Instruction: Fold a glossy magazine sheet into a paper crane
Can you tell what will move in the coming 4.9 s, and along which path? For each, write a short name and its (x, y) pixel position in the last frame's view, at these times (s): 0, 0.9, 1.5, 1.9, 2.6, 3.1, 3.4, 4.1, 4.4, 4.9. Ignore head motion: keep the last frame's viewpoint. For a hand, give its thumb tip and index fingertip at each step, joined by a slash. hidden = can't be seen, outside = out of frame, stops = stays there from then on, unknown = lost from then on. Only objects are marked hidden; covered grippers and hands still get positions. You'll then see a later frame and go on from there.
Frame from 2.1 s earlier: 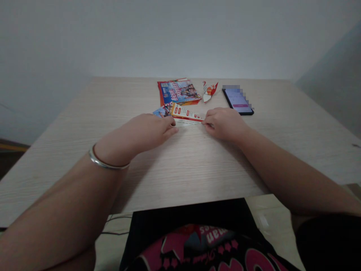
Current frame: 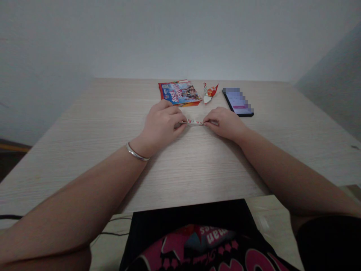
left hand: (187, 124)/(184, 125) (189, 125)/(188, 128) (184, 124)/(184, 127) (176, 121)/(178, 123) (173, 119)/(175, 120) (185, 121)/(184, 123) (189, 124)/(186, 126) (185, 122)/(184, 124) (180, 120)/(180, 122) (172, 120)/(173, 120)
right hand: (205, 123)/(202, 125) (194, 126)/(193, 126) (199, 127)/(197, 126) (205, 126)/(202, 125) (210, 123)/(207, 123) (198, 124)/(197, 126) (195, 125)/(195, 128) (199, 126)/(199, 128) (204, 125)/(203, 128) (206, 127)/(207, 130)

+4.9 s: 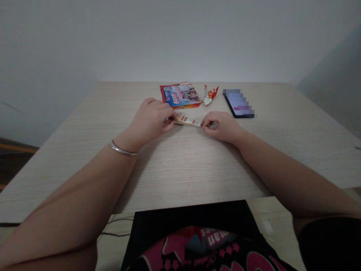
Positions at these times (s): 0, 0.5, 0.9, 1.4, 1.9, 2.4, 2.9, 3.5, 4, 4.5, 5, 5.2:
glossy magazine sheet: (185, 118) (187, 119) (187, 128) (185, 128) (186, 128) (188, 125) (188, 126) (189, 123) (190, 129) (191, 127) (190, 129) (191, 130)
left hand: (171, 120)/(172, 121) (165, 116)/(166, 116) (175, 129)/(181, 120) (176, 129)/(181, 118) (180, 125)/(179, 122) (173, 123)/(176, 109) (171, 120)/(170, 117) (165, 121)/(165, 122) (174, 126)/(170, 125) (171, 125)/(167, 128) (169, 124)/(181, 124) (177, 129)/(183, 126)
right hand: (205, 128)/(205, 130) (209, 128)/(208, 130) (209, 124)/(205, 125) (196, 136)/(197, 119) (189, 143)/(192, 119) (201, 125)/(197, 116) (207, 123)/(205, 111) (208, 123)/(208, 124) (204, 124)/(206, 125) (206, 125)/(210, 126) (211, 122)/(199, 124) (210, 124)/(199, 125)

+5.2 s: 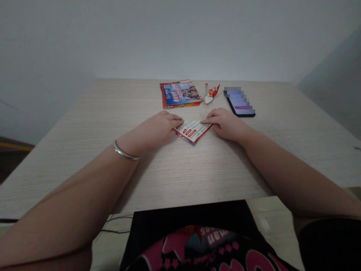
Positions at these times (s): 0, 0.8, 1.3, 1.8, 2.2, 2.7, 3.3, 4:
glossy magazine sheet: (192, 129) (192, 128) (191, 126) (185, 122) stops
left hand: (177, 128)/(184, 125) (189, 140)/(186, 123) (182, 139)/(184, 109) (177, 118)/(175, 96) (186, 146)/(192, 129) (176, 135)/(181, 131) (179, 127)/(177, 134) (179, 128)/(180, 125)
right hand: (212, 124)/(199, 124) (217, 118)/(211, 120) (216, 121)/(214, 118) (211, 123)/(209, 119) (209, 122)/(204, 122) (204, 131)/(200, 129) (207, 131)/(205, 134) (197, 128)/(201, 132)

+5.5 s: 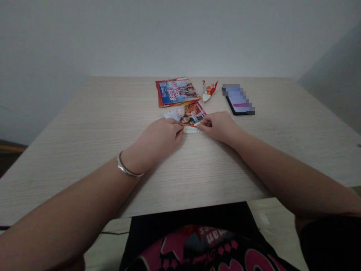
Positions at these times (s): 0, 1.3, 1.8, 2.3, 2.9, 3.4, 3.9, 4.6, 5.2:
left hand: (184, 133)/(181, 135) (184, 137)/(184, 132) (189, 138)/(190, 131) (194, 141)/(191, 129) (195, 143)/(198, 130) (195, 142)/(197, 130) (194, 143)/(197, 130) (195, 142)/(199, 129) (193, 143)/(195, 133)
right hand: (197, 126)/(204, 129) (196, 124)/(203, 128) (197, 124)/(202, 125) (205, 127)/(209, 127) (208, 128)/(212, 129) (211, 129)/(215, 130) (219, 129)/(220, 130) (206, 128)/(207, 128) (207, 130)/(209, 128)

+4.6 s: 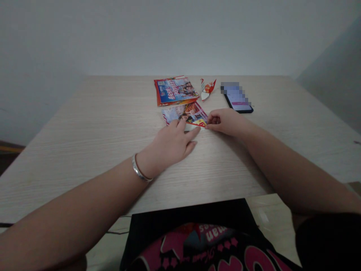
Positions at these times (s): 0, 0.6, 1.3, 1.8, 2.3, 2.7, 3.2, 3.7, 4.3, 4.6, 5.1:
left hand: (195, 141)/(199, 128) (193, 142)/(195, 132) (184, 136)/(182, 137) (182, 131)/(173, 133) (188, 133)/(191, 128) (190, 127)/(184, 127) (191, 126)/(189, 125) (185, 123)/(185, 126) (178, 117)/(178, 120) (173, 115)/(174, 117) (185, 121)/(182, 121)
right hand: (206, 127)/(207, 127) (207, 128)/(208, 127) (208, 129)/(211, 128) (209, 129)/(211, 128) (204, 132)/(202, 130) (202, 127)/(199, 127) (197, 129)/(196, 129) (201, 127)/(200, 127) (208, 124)/(208, 124) (213, 118)/(211, 118) (199, 121)/(199, 125)

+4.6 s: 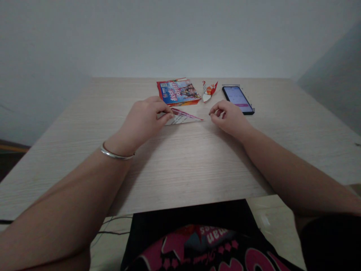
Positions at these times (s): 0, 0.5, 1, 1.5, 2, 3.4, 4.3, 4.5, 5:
glossy magazine sheet: (180, 117) (186, 114) (188, 117) (186, 115) (186, 115) (190, 124) (194, 120) (198, 119) (202, 119)
left hand: (170, 114)/(172, 116) (182, 119)/(179, 120) (183, 123)/(182, 124) (172, 119)/(172, 121) (161, 119)/(160, 119) (186, 138)/(184, 126) (180, 131)/(180, 130) (184, 135)/(185, 128) (185, 136)/(189, 126)
right hand: (210, 117)/(209, 117) (196, 120)/(196, 124) (192, 125)/(194, 130) (205, 123)/(210, 128) (211, 126)/(213, 129) (204, 132)/(200, 133) (203, 134)/(197, 135) (206, 129)/(206, 132) (207, 119)/(212, 123)

